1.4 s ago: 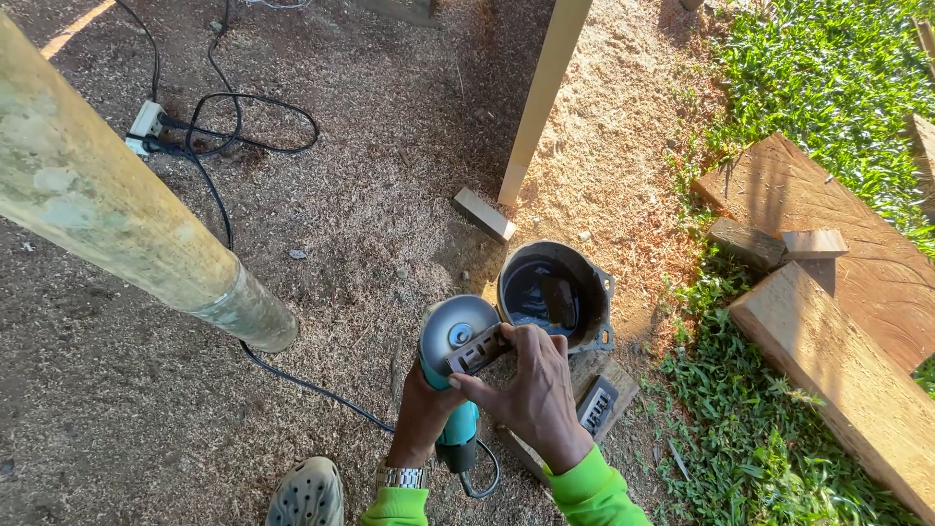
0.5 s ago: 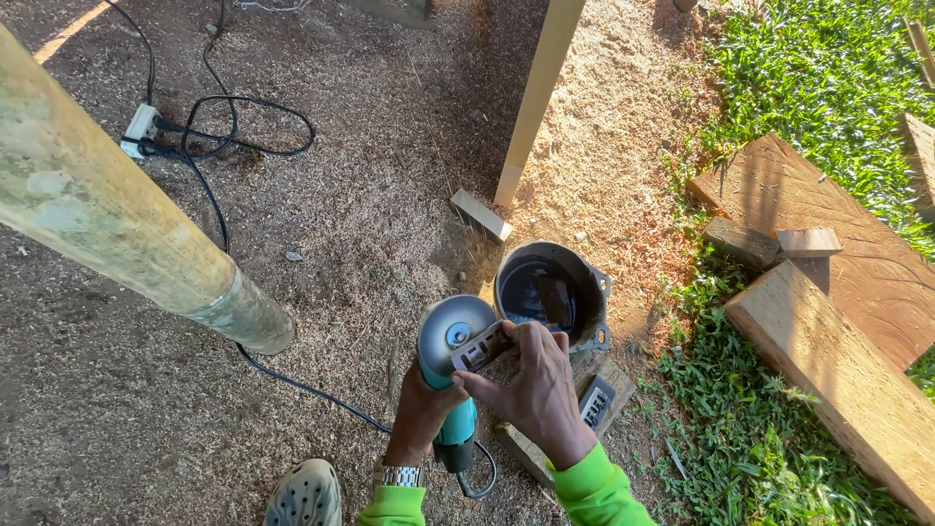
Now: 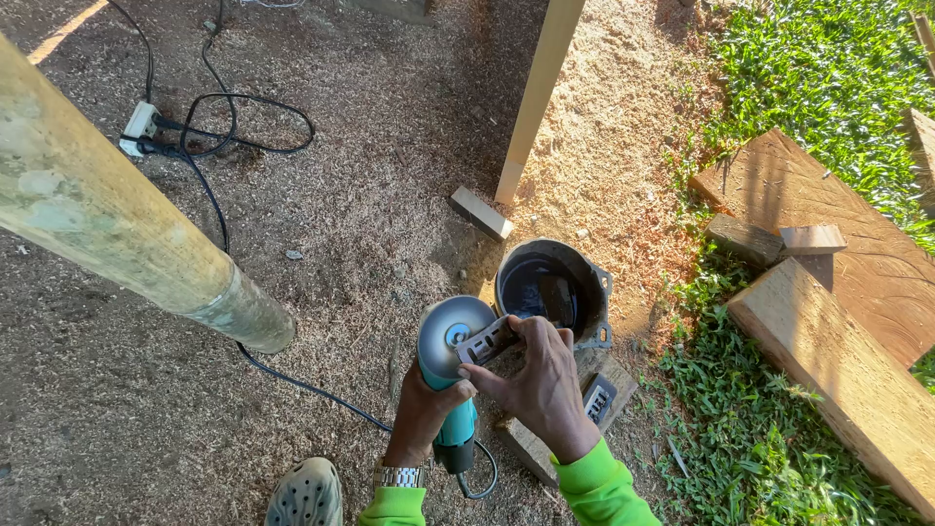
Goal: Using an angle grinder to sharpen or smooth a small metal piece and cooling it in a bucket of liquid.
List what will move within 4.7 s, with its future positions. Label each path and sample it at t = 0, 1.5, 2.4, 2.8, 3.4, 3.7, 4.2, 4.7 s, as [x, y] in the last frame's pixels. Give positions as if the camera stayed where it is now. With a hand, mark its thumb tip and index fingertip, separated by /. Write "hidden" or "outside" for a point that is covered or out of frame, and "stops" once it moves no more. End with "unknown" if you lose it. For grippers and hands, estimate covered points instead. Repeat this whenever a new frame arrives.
teal angle grinder: [451, 376] [450, 379] [420, 374] [418, 375] [438, 370] [449, 373] [459, 374] [461, 378]
slotted metal blade holder: [488, 340] [512, 325] [534, 329] [532, 335] [588, 343] [591, 349] [583, 350] [570, 350]
left hand: [469, 387]/[458, 353] [471, 388]/[463, 362] [445, 375]/[438, 359] [444, 372]/[433, 352] [465, 376]/[457, 357] [474, 380]/[465, 357] [481, 383]/[472, 363] [483, 387]/[470, 356]
right hand: [467, 374]/[511, 323] [492, 353]/[538, 309] [524, 343]/[536, 306] [529, 338]/[527, 309] [623, 349]/[571, 339] [625, 358]/[571, 345] [623, 354]/[559, 346] [610, 366]/[548, 332]

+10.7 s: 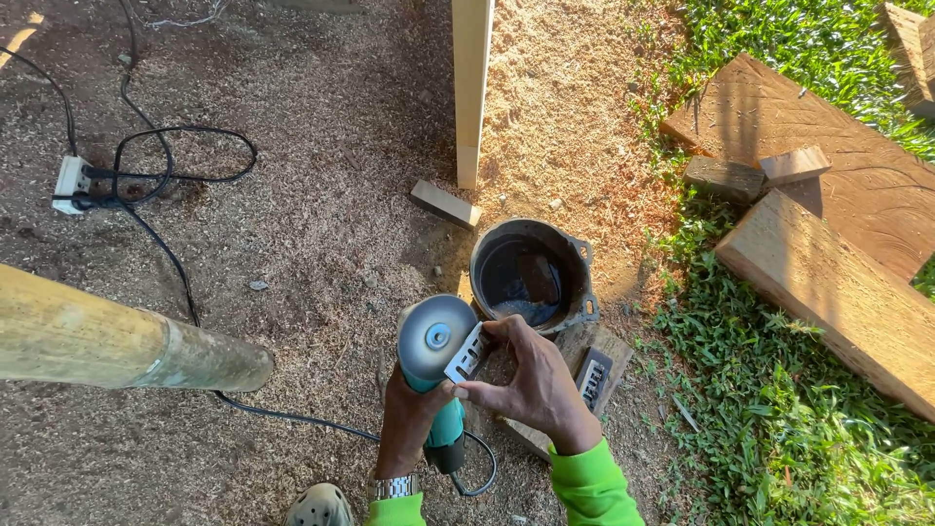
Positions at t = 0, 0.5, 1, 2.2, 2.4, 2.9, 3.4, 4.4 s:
slotted metal blade holder: [467, 354] [467, 354] [471, 351] [491, 334] [494, 331] [502, 324] [496, 332] [461, 351]
right hand: [456, 395]/[490, 328] [454, 395]/[489, 328] [461, 386]/[493, 325] [476, 364]/[513, 319] [479, 357]/[517, 318] [484, 350]/[525, 314] [481, 358]/[520, 311] [448, 389]/[488, 328]

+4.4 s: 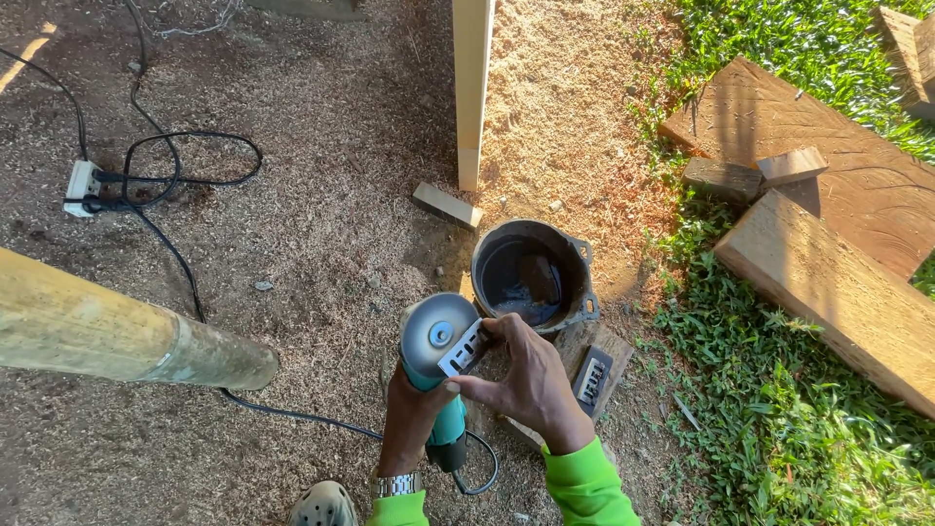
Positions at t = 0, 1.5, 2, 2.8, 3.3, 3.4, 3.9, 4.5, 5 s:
slotted metal blade holder: [465, 349] [475, 342] [482, 338] [462, 351] [464, 349] [465, 349] [474, 345] [483, 342] [462, 351]
right hand: [451, 387]/[491, 327] [461, 376]/[499, 324] [467, 372]/[507, 320] [449, 388]/[488, 327] [451, 385]/[488, 327] [452, 384]/[489, 328] [459, 379]/[495, 324] [469, 377]/[507, 322] [450, 390]/[488, 328]

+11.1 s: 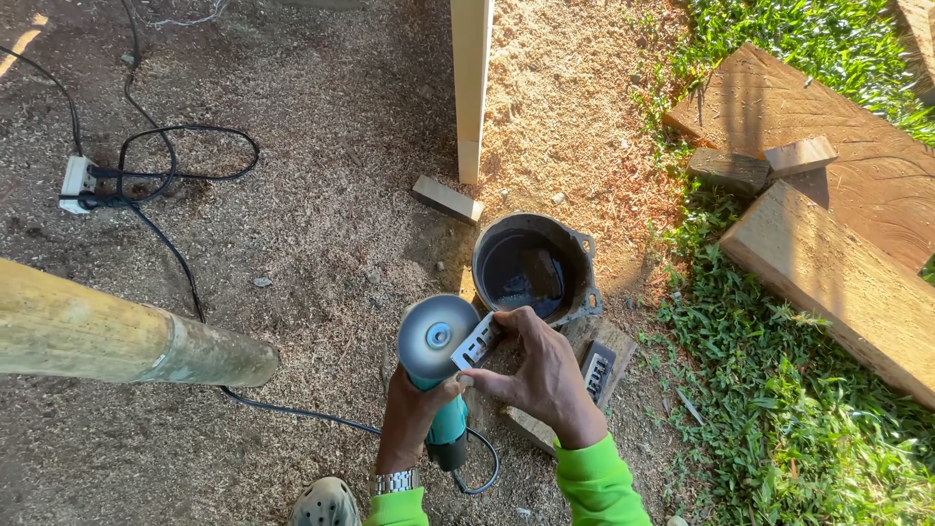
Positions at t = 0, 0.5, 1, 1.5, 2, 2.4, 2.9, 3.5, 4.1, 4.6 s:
slotted metal blade holder: [476, 343] [463, 350] [467, 347] [474, 342] [486, 333] [464, 349] [466, 346] [474, 342] [523, 331] [550, 332]
right hand: [464, 378]/[501, 319] [450, 389]/[490, 324] [454, 385]/[493, 324] [462, 376]/[499, 320] [470, 368]/[508, 316] [452, 388]/[490, 323] [453, 384]/[492, 322] [462, 377]/[497, 319] [541, 340]/[511, 316] [587, 323]/[522, 333]

